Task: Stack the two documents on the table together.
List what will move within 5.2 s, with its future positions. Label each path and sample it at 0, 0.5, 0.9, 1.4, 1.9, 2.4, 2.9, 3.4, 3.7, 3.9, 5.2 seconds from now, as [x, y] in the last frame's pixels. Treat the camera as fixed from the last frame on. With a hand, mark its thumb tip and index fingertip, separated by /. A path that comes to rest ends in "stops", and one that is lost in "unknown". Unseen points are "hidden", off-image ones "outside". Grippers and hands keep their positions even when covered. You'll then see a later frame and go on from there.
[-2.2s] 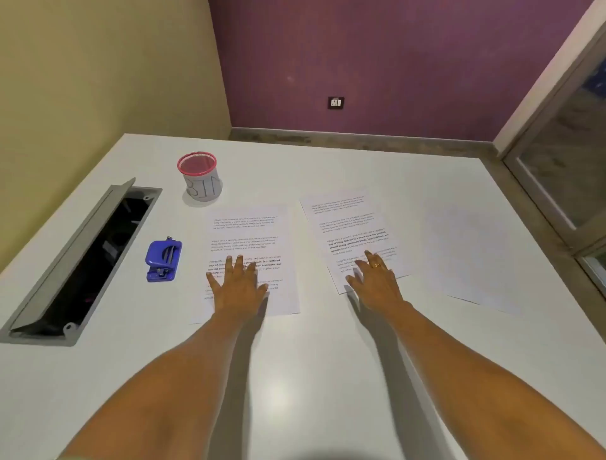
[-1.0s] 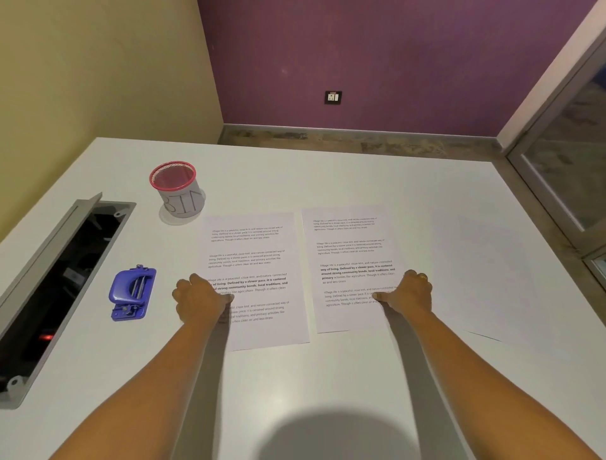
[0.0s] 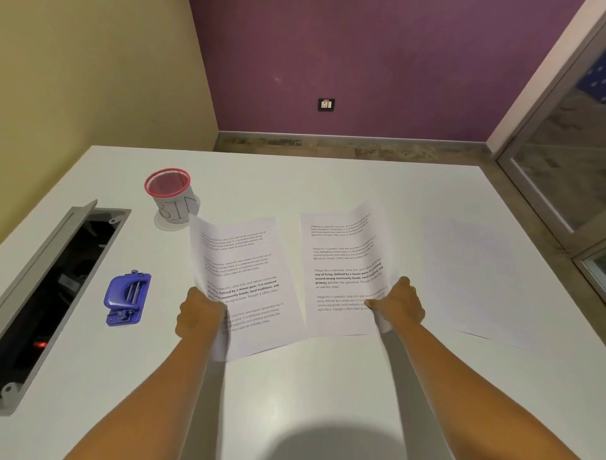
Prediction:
printed paper sheet: [248, 285] [247, 305] [264, 312] [251, 335] [246, 322] [240, 318] [247, 324] [250, 322] stops
printed paper sheet: [345, 272] [353, 283] [363, 233] [318, 289] [308, 312] [299, 312] [309, 314] [310, 314] [314, 313] [315, 314] [273, 310]
printed paper sheet: [479, 279] [479, 279] [479, 279] [479, 279] [479, 279] [479, 279] [458, 295] [448, 292] [451, 294] [449, 295] [332, 303]
left hand: [221, 310]/[205, 302] [205, 330]/[204, 319] [222, 338]/[229, 318] [241, 341]/[254, 339] [254, 353]/[243, 318] [243, 346]/[227, 307] [254, 350]/[236, 315] [257, 354]/[238, 320] [260, 354]/[241, 320] [261, 355]/[241, 322] [269, 349]/[261, 334]
right hand: [364, 302]/[396, 290] [411, 296]/[408, 287] [406, 260]/[408, 237] [389, 328]/[387, 306] [377, 334]/[373, 314] [414, 332]/[427, 310] [406, 331]/[409, 326] [467, 351]/[515, 357] [466, 353]/[505, 358] [466, 360]/[488, 357] [328, 363]/[322, 362]

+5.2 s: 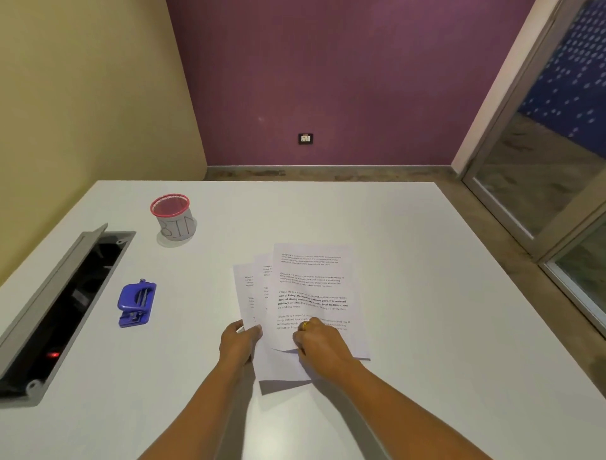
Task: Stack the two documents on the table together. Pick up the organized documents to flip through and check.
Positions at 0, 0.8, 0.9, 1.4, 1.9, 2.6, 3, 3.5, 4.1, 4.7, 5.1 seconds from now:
printed paper sheet: [248, 311] [254, 281] [250, 276] [247, 289] [234, 270] hidden hidden hidden hidden hidden hidden
printed paper sheet: [263, 302] [269, 262] [268, 253] [271, 268] [253, 264] hidden hidden hidden hidden hidden hidden
printed paper sheet: [313, 296] [307, 280] [309, 275] [327, 292] [324, 274] [310, 281] [307, 269] [304, 257] [303, 250] [304, 252] [299, 256]
left hand: [262, 333]/[254, 324] [259, 315]/[250, 285] [255, 309]/[247, 278] [265, 311]/[264, 282] [268, 288]/[269, 272] [282, 265]/[276, 249] [280, 258]/[271, 241] [278, 267]/[270, 253] [264, 260]/[262, 251] [255, 264]/[255, 251] [250, 271]/[252, 259]
right hand: [311, 341]/[307, 342] [344, 315]/[352, 310] [354, 307]/[365, 306] [357, 302]/[350, 286] [350, 299]/[346, 276] [338, 268]/[343, 249] [338, 259]/[344, 242] [327, 262]/[336, 254] [334, 259]/[340, 251] [340, 256]/[345, 247] [342, 261]/[342, 255]

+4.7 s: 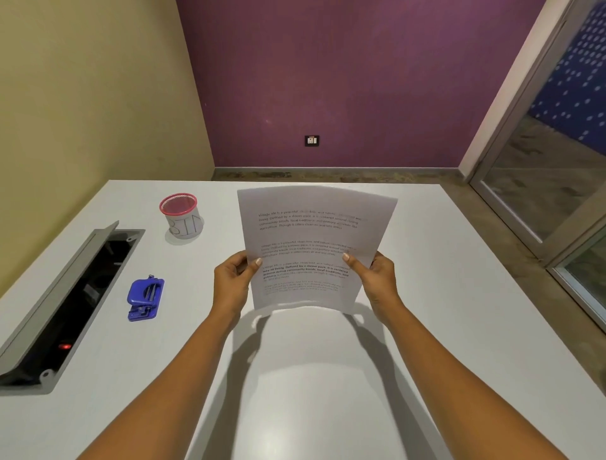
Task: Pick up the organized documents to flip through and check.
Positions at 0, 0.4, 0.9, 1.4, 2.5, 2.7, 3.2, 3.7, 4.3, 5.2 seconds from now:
printed paper sheet: [308, 249] [303, 253] [307, 250] [309, 257] [285, 235] [286, 231] [296, 251] [298, 274] stops
left hand: [260, 260]/[260, 247] [255, 267]/[257, 255] [253, 262]/[257, 252] [254, 267]/[257, 257] [251, 268]/[254, 270] [252, 271]/[253, 271] [223, 270]/[220, 257] [229, 284]/[228, 272] stops
right hand: [343, 253]/[347, 245] [345, 259]/[344, 253] [352, 257]/[351, 248] [358, 262]/[356, 254] [331, 295]/[324, 303] [334, 287]/[329, 276] [364, 266]/[361, 258] [355, 276]/[355, 268] [356, 275]/[357, 269] [361, 277]/[361, 272]

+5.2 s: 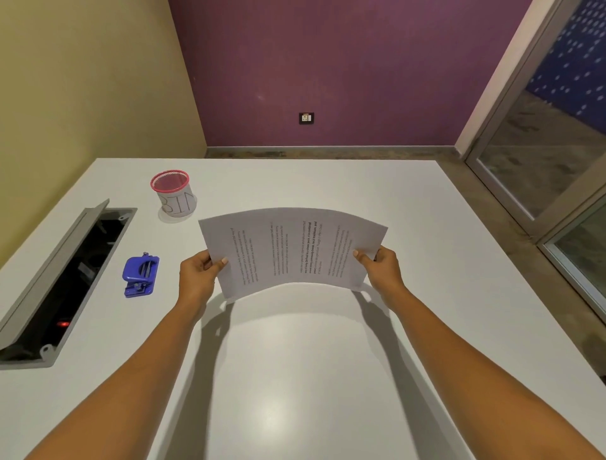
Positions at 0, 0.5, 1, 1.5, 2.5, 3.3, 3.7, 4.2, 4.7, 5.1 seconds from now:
printed paper sheet: [294, 248] [294, 251] [298, 253] [292, 239] [292, 211] [292, 233] [293, 233] [295, 231] [293, 232] [298, 232]
left hand: [224, 260]/[224, 246] [227, 265]/[223, 251] [231, 270]/[230, 260] [251, 271]/[249, 262] [244, 236]/[244, 221] [247, 246]/[247, 233] [245, 246]/[246, 232] [247, 251]/[248, 239] [246, 250]/[248, 241] [249, 243]/[252, 235]
right hand: [356, 251]/[356, 246] [358, 257]/[359, 250] [355, 283]/[367, 275] [321, 276]/[317, 293] [341, 238]/[338, 234] [336, 244]/[337, 235] [336, 243]/[338, 234] [336, 247]/[336, 238] [340, 249]/[337, 244] [338, 255]/[343, 245]

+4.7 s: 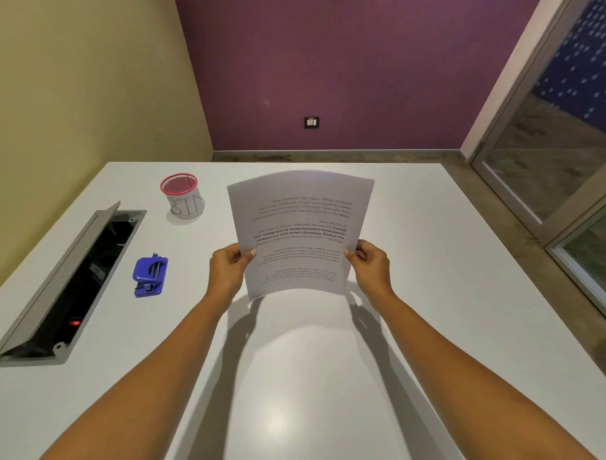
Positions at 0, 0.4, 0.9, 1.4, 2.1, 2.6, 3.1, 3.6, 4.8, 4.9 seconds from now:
printed paper sheet: [299, 233] [304, 233] [279, 214] [303, 229] [297, 249] [296, 250] [298, 256] [301, 252] [290, 238] [288, 245]
left hand: [253, 251]/[256, 242] [257, 244]/[259, 237] [253, 245]/[254, 248] [224, 249]/[212, 234] [236, 257]/[237, 249] [238, 257]/[238, 251] [238, 256]/[234, 248] [239, 230]/[237, 222] [244, 249]/[241, 244] [237, 256]/[235, 249]
right hand: [346, 250]/[343, 245] [344, 256]/[349, 247] [332, 270]/[328, 276] [366, 251]/[363, 240] [358, 258]/[358, 246] [359, 257]/[360, 247] [366, 254]/[364, 246] [369, 240]/[362, 232] [338, 256]/[332, 252] [337, 259]/[332, 255]

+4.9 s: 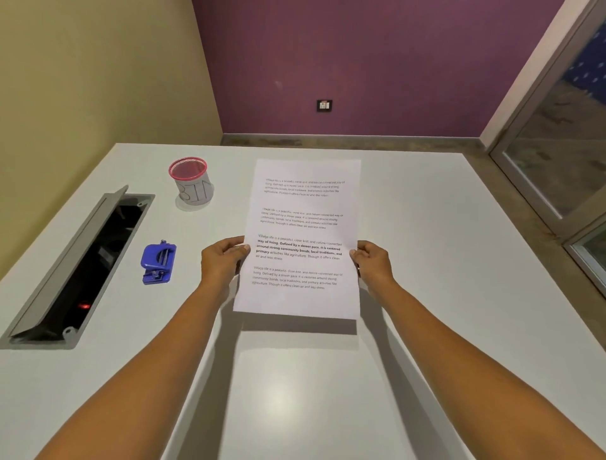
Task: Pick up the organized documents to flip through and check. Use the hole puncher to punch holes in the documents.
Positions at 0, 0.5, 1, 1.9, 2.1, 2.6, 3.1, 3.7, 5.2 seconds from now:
printed paper sheet: [301, 237] [298, 246] [297, 250] [313, 246] [317, 246] [316, 247] [313, 249] [310, 264] [305, 272]
blue hole punch: [158, 262] [162, 257] [158, 260] [227, 249] [245, 247] [257, 243] [258, 244] [261, 259] [259, 264]
left hand: [247, 247]/[246, 239] [162, 252]/[165, 248] [153, 255]/[138, 267] [220, 249]/[215, 252] [239, 248]/[235, 245] [250, 244]/[244, 237] [252, 244]/[246, 238] [258, 256]/[249, 253] [244, 237]/[235, 238]
right hand: [352, 254]/[347, 249] [346, 257]/[339, 254] [342, 259]/[336, 256] [361, 261]/[353, 258] [364, 260]/[356, 256] [366, 258]/[359, 251] [363, 259]/[355, 253] [356, 269]/[350, 267] [338, 251]/[339, 244]

